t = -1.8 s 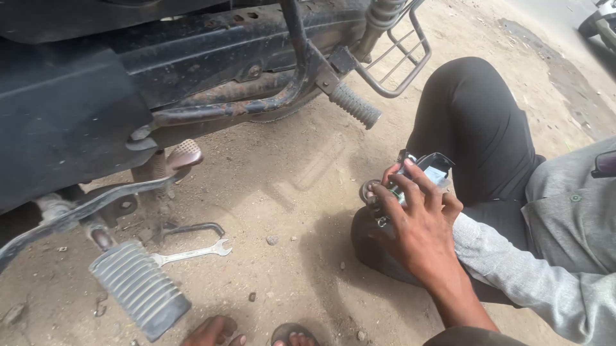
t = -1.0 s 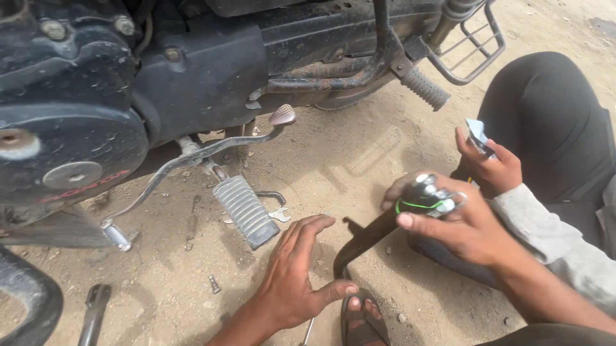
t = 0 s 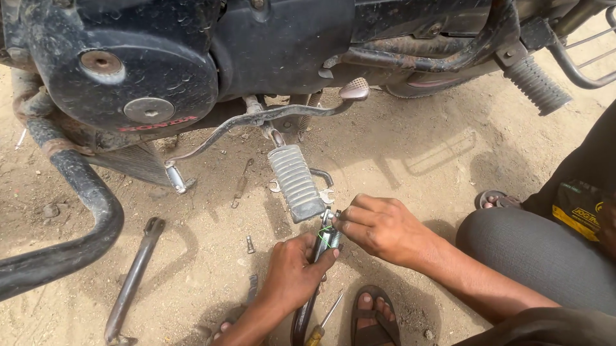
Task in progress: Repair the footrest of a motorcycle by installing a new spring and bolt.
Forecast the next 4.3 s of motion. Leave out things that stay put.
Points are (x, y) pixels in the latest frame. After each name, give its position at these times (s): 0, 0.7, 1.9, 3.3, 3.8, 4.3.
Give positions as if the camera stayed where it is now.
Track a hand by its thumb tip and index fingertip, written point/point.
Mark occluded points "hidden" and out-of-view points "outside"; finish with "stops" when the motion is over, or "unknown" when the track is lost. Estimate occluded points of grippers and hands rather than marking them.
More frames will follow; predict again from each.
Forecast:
black metal side stand: (308, 293) (294, 294) (310, 265) (291, 281) (311, 271) (279, 251)
shiny hooked coil spring: (333, 240) (324, 248) (336, 266) (317, 253) (325, 270) (300, 247)
green wire tie: (325, 234) (319, 240) (342, 236) (342, 240) (358, 235) (339, 237)
silver pivot bolt: (327, 217) (323, 228) (340, 250) (313, 234) (335, 256) (299, 238)
small silver lock nut: hidden hidden (340, 252) (312, 233) (336, 258) (299, 239)
left hand: (333, 253)/(327, 261) (323, 263)/(309, 273) (323, 272)/(309, 288) (315, 276)/(312, 266) (303, 283)/(308, 270) (262, 261)/(270, 248)
right hand: (348, 233)/(339, 224) (338, 244)/(335, 232) (369, 218)/(377, 234) (371, 222)/(371, 232) (383, 199)/(379, 217) (362, 224)/(363, 238)

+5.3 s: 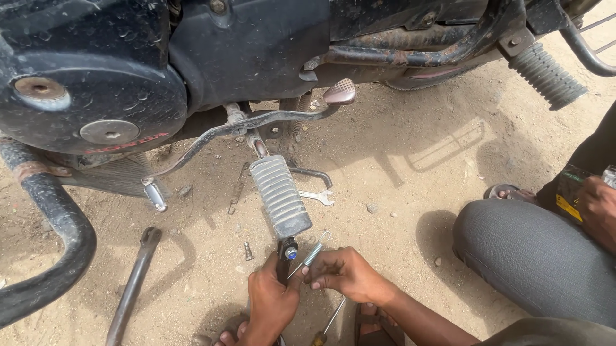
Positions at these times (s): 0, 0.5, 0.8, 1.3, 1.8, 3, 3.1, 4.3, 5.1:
black metal side stand: (283, 271) (301, 275) (304, 269) (299, 275) (295, 276) (264, 295) (266, 295) (269, 252) (300, 284)
shiny hooked coil spring: (313, 254) (320, 268) (330, 270) stops
green wire tie: (368, 246) (383, 247) stops
silver pivot bolt: (291, 252) (323, 254) (319, 244) (314, 239) (312, 239) (266, 239) (263, 239) hidden (313, 244)
small silver lock nut: (291, 253) (326, 255) (324, 242) (321, 239) (319, 239) (313, 236) stops
silver open-ended wrench: (306, 194) (306, 194) (306, 194) (306, 194) (306, 194) (300, 198) (314, 214) (309, 250) (324, 221)
left hand: (303, 268)/(290, 268) (331, 288)/(303, 274) (305, 266)/(295, 264) (310, 263)/(300, 255) (306, 263)/(295, 253) (251, 253)/(278, 265) (248, 255)/(275, 271) (273, 252)/(264, 263) (303, 261)/(308, 275)
right hand: (312, 284)/(313, 278) (325, 258)/(321, 242) (324, 243)/(329, 236) (320, 248)/(328, 231) (319, 253)/(319, 231) (317, 203)/(313, 194) (322, 220)/(319, 220) (331, 270)/(316, 248) (315, 252)/(316, 242)

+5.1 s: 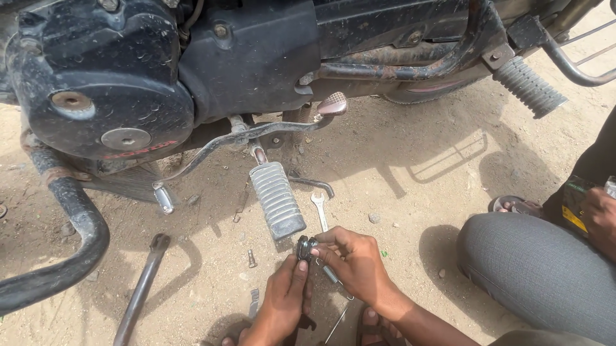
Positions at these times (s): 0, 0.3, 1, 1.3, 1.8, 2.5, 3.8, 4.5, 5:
black metal side stand: (301, 284) (298, 285) (294, 289) (293, 291) (291, 299) (318, 283) (337, 289) (349, 290) (346, 283)
silver pivot bolt: (313, 244) (310, 246) (309, 250) (307, 247) (309, 252) (356, 207) (376, 219) stops
left hand: (304, 261)/(309, 275) (300, 262)/(308, 276) (299, 263)/(303, 281) (297, 261)/(304, 278) (299, 261)/(308, 280) (342, 223)/(345, 241) (362, 235)/(365, 252) (364, 236)/(363, 252) (361, 231)/(362, 247)
right hand: (315, 251)/(316, 242) (314, 257)/(315, 251) (319, 256)/(311, 244) (311, 254)/(312, 244) (318, 260)/(310, 253) (361, 217)/(363, 206) (386, 237)/(403, 232) (384, 228)/(392, 226) (381, 228)/(385, 218)

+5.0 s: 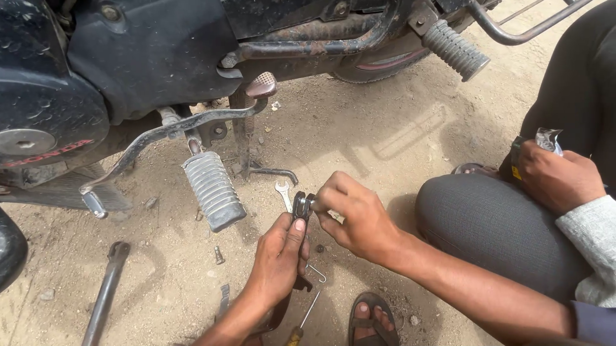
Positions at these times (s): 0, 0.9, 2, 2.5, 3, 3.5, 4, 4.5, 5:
black metal side stand: (292, 274) (294, 271) (293, 272) (293, 273) (294, 275) (292, 275) (272, 268) (242, 257) (267, 231)
silver pivot bolt: (312, 204) (308, 205) (307, 205) (311, 206) (307, 208) (305, 207) (336, 184) (290, 181) (272, 155)
left hand: (302, 221)/(308, 236) (297, 222)/(309, 235) (297, 223)/(305, 236) (301, 225)/(308, 234) (304, 226)/(308, 234) (302, 226)/(305, 236) (270, 229)/(275, 220) (251, 218)/(251, 207) (277, 187)/(270, 178)
right hand: (320, 215)/(323, 205) (312, 211)/(316, 207) (311, 214)/(314, 201) (316, 210)/(313, 205) (315, 208)/(312, 203) (313, 207)/(314, 198) (338, 176)/(338, 171) (289, 192)/(293, 187) (274, 150)/(269, 152)

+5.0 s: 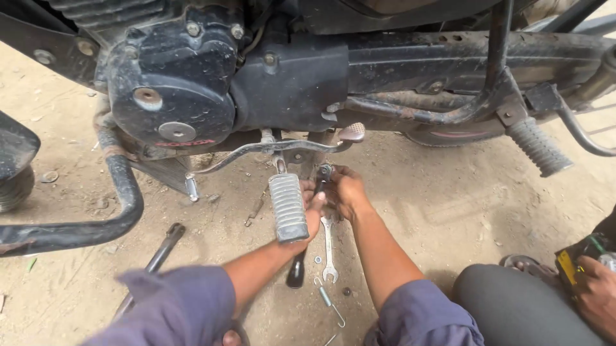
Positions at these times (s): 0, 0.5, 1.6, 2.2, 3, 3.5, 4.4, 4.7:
black metal side stand: (306, 235) (299, 222) (297, 216) hidden hidden (312, 249) (293, 215) (294, 216)
silver pivot bolt: (325, 171) (324, 164) (309, 163) (324, 177) (326, 177) (328, 177) (315, 178) (310, 163)
left hand: (325, 200)/(321, 191) (300, 192)/(306, 197) (300, 182)/(284, 171) (292, 203)/(290, 195) (312, 212)/(309, 208) (307, 197)/(298, 194) (300, 171)/(289, 171) (303, 171)/(283, 161)
right hand: (329, 168)/(323, 168) (332, 156)/(326, 157) (316, 161)/(312, 162) (319, 170)/(316, 158) (289, 178)/(296, 158) (331, 164)/(328, 163) (319, 169)/(314, 167) (318, 158)/(310, 154)

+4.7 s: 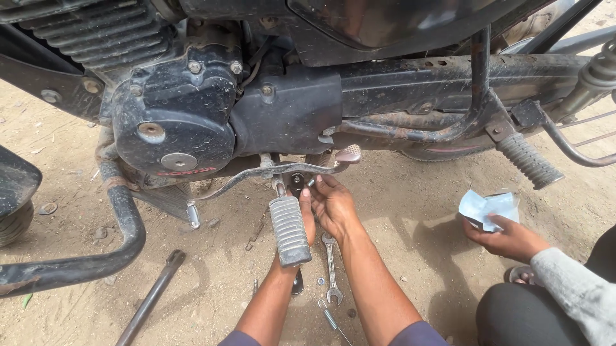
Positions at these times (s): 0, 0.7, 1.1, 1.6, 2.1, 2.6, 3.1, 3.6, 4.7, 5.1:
silver pivot bolt: (311, 182) (293, 183) stops
left hand: (304, 190)/(284, 181) (304, 194)/(296, 181) (305, 194)/(294, 184) (307, 196)/(294, 191) (306, 195)/(286, 187) (307, 196)/(285, 185) (307, 197)/(281, 186) (304, 195)/(280, 184) (307, 196)/(278, 187) (306, 197)/(273, 189)
right hand: (319, 177)/(310, 173) (306, 178)/(295, 175) (304, 179)/(295, 172) (302, 173)/(288, 175) (305, 177)/(295, 174) (304, 178)/(291, 178) (302, 177)/(290, 179) (304, 176)/(290, 176) (305, 177)/(293, 179) (303, 179)/(288, 182)

